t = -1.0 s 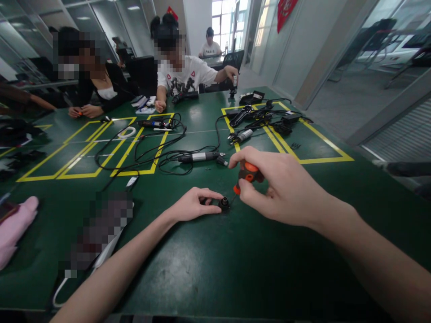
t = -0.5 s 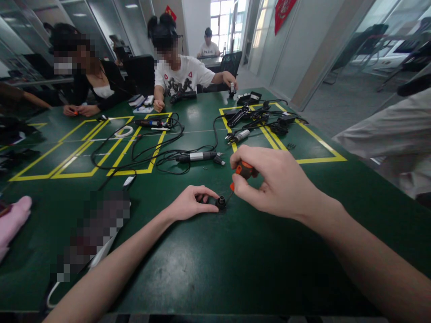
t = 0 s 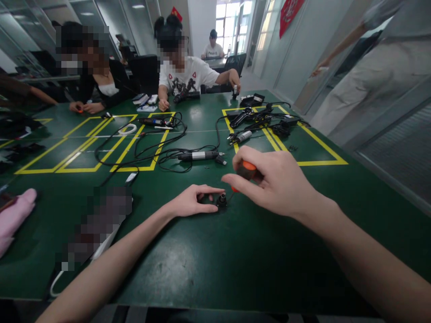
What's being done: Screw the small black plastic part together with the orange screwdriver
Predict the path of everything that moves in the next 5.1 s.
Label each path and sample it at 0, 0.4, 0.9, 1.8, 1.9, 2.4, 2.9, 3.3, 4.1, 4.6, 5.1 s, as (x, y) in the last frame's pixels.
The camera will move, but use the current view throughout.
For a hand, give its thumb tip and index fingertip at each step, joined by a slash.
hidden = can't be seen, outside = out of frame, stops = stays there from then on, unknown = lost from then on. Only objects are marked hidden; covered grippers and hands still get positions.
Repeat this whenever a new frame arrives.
orange and black screwdriver: (243, 174) (242, 173) (243, 173) (245, 172) (244, 171) (241, 173) (234, 174) (236, 174) (234, 176) (238, 178) (234, 175)
left hand: (220, 210)/(224, 197) (222, 210)/(221, 202) (219, 206)/(220, 196) (223, 208)/(220, 200) (222, 208)/(221, 199) (218, 209)/(221, 197) (220, 210)/(217, 203) (221, 211)/(219, 203) (223, 211)/(219, 203) (220, 211)/(221, 207) (222, 211)/(220, 201)
right hand: (228, 172)/(238, 175) (228, 173)/(236, 173) (224, 173)/(237, 173) (228, 175)/(238, 172) (233, 179)/(235, 171) (230, 185)/(232, 182) (225, 190)/(225, 186) (227, 193)/(226, 193) (226, 197)/(220, 187) stops

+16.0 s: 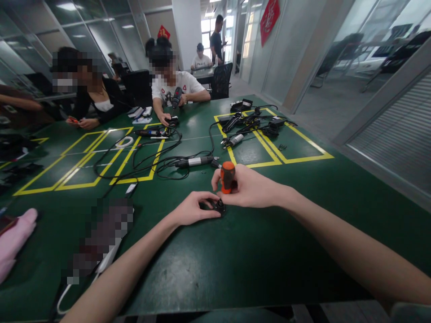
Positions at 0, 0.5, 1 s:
orange and black screwdriver: (228, 179) (238, 183) (232, 182)

